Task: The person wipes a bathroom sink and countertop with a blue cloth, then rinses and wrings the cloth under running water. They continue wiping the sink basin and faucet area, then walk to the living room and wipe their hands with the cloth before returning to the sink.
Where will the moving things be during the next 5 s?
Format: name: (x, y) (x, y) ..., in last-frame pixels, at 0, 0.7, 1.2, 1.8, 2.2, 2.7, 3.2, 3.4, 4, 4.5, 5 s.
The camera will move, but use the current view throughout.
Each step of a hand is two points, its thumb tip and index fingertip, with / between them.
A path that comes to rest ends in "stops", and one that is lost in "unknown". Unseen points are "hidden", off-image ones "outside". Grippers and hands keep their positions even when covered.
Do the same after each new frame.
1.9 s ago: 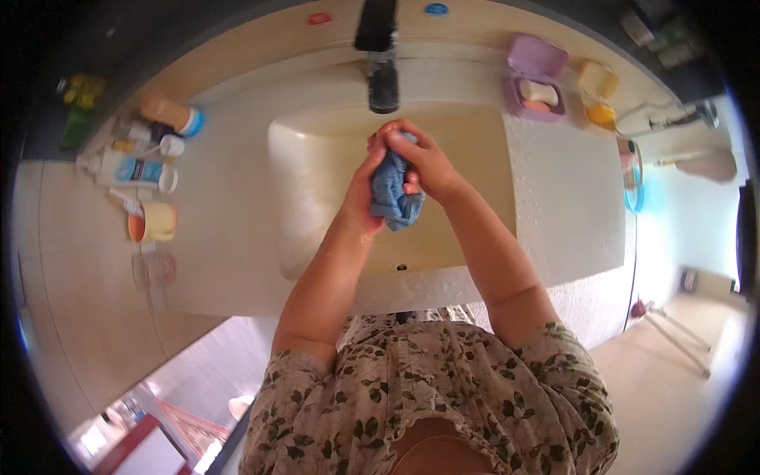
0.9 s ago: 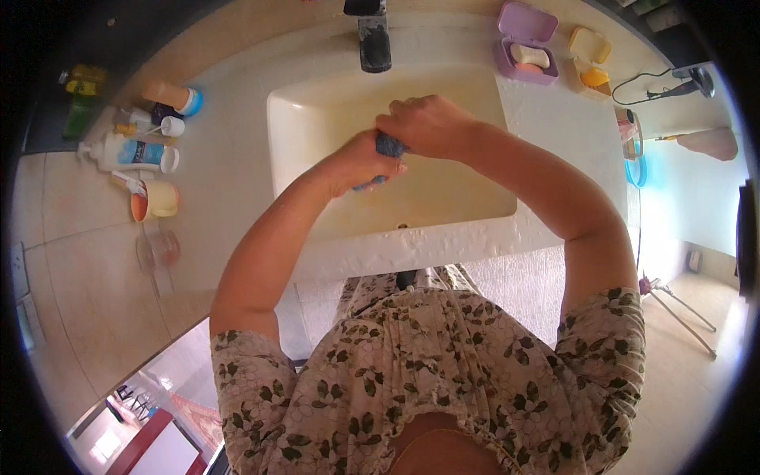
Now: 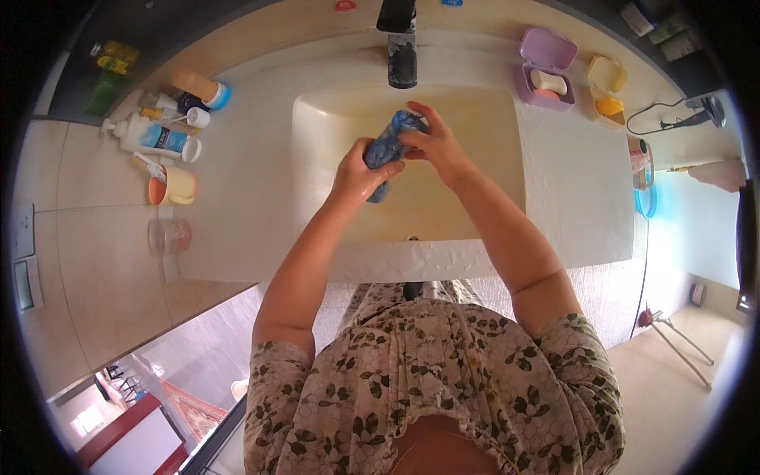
blue cloth: (389, 145) (369, 150) (339, 155) (350, 176) (250, 190) (249, 168) (288, 86) (268, 160) (271, 189) (355, 154) (590, 203)
left hand: (401, 166)/(382, 150) (330, 143)/(344, 134) (284, 149)/(308, 140) (333, 229)/(318, 200) (279, 346)/(283, 344) (325, 370)/(326, 369) (317, 370)/(319, 369) (317, 369)/(320, 369) (305, 361)/(309, 361) (269, 326)/(271, 324) (202, 272)/(198, 264)
right hand: (402, 126)/(407, 109) (399, 114)/(387, 98) (384, 102)/(385, 99) (342, 147)/(308, 163) (250, 194)/(240, 176) (251, 188)/(236, 181) (270, 103)/(269, 86) (267, 170)/(255, 159) (281, 206)/(262, 203) (359, 149)/(361, 134) (573, 189)/(587, 180)

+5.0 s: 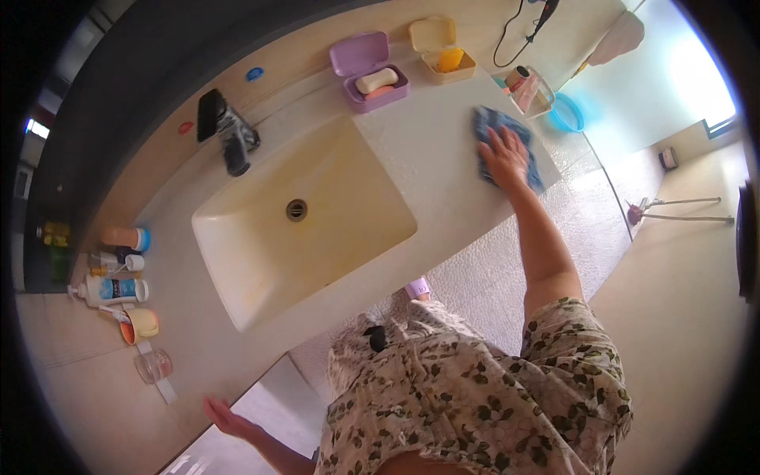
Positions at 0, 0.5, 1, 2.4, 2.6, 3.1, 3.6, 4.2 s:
blue cloth: (506, 147) (498, 135) (440, 122) (437, 181) (466, 165) (519, 141) (497, 150) (508, 191)
purple soap box with soap: (374, 82) (374, 82) (373, 72) (385, 77) (397, 75) (400, 75) (428, 96) (428, 96)
left hand: (211, 401)/(205, 396) (369, 113)/(340, 74) (364, 109)/(338, 68) (367, 124)/(321, 87) (381, 109)/(341, 76) (382, 105)/(351, 75) (316, 144)/(287, 127) (321, 381)/(313, 379)
right hand: (482, 146)/(491, 128) (489, 144)/(486, 121) (426, 136)/(419, 116) (437, 207)/(420, 195) (460, 189)/(448, 169) (501, 141)/(505, 122) (484, 156)/(481, 135) (519, 204)/(508, 201)

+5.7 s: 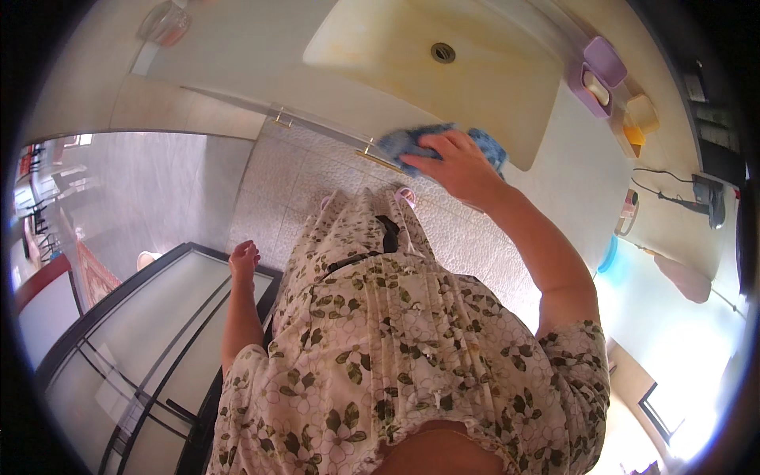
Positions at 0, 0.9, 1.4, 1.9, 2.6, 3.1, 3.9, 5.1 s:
blue cloth: (437, 147) (471, 151) (392, 109) (501, 58) (489, 3) (215, 130) (371, 140) (163, 118)
left hand: (253, 245)/(253, 242) (261, 248)/(260, 245) (266, 259)/(266, 256) (270, 266)/(271, 264) (261, 227)/(262, 223) (215, 126)/(199, 112) (380, 123)/(351, 123) (155, 112)/(152, 96)
right hand: (430, 170)/(406, 160) (476, 178)/(456, 157) (389, 132)/(363, 125) (507, 48)/(500, 30) outside (289, 37)/(290, 15) (486, 127)/(476, 115) (518, 142)/(512, 131)

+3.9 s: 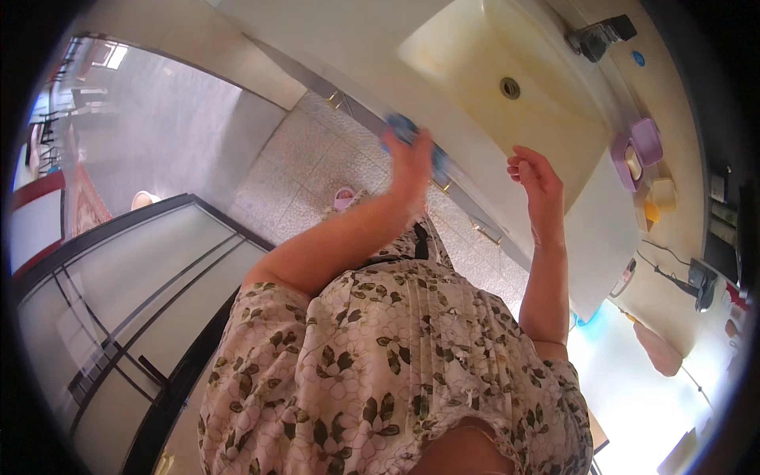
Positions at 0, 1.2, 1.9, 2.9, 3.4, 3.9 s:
blue cloth: (414, 146) (235, 55) (531, 72) (491, 22) (499, 36) (512, 27)
left hand: (428, 133)/(398, 126) (232, 46)/(230, 32) (535, 42)/(519, 45) outside outside outside
right hand: (522, 162)/(515, 150) (543, 184)/(539, 173) (573, 91)/(561, 77) (541, 24)/(506, 15) (536, 20)/(510, 26) (566, 42)/(511, 12)

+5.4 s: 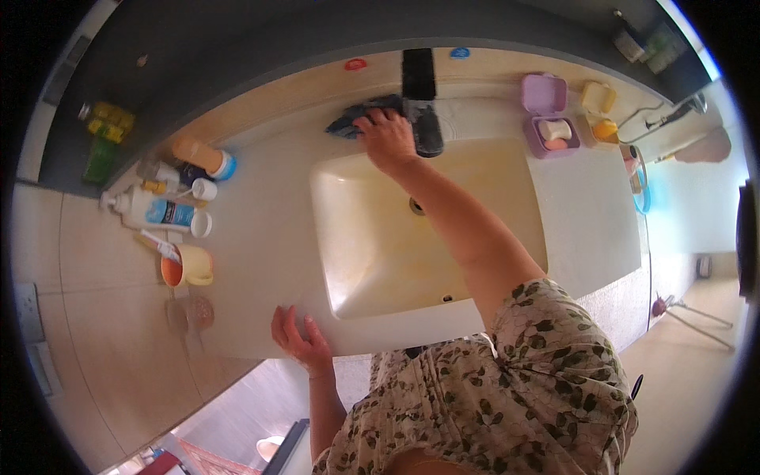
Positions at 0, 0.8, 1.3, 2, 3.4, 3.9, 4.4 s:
blue cloth: (362, 115) (482, 102) (468, 109) (458, 107) (427, 139) (465, 110) (442, 121)
right hand: (361, 137)/(359, 124) (483, 116)/(489, 102) (465, 120)/(465, 109) (458, 125)/(452, 113) (441, 143)/(432, 134) (467, 125)/(461, 115) (451, 137)/(447, 127)

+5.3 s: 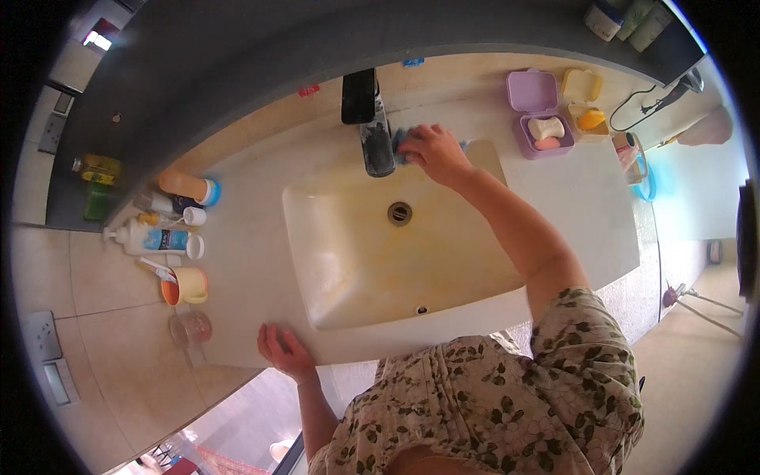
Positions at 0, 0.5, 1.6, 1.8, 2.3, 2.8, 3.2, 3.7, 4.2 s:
blue cloth: (405, 144) (396, 160) (423, 203) (420, 223) (425, 234) (402, 230) (428, 211) (406, 204) (385, 227)
left hand: (284, 332)/(273, 326) (284, 333)/(272, 326) (354, 278)/(345, 263) (423, 260)/(411, 235) (389, 233)/(396, 217) (360, 246)/(359, 225) (372, 238)/(383, 225) (340, 214)/(385, 186) (348, 204)/(359, 194)
right hand: (413, 151)/(406, 144) (410, 155)/(401, 146) (429, 169)/(410, 175) (439, 178)/(413, 184) (447, 196)/(422, 198) (453, 184)/(450, 170) (422, 138)/(400, 145) (421, 114)/(392, 127) (412, 192)/(385, 201)

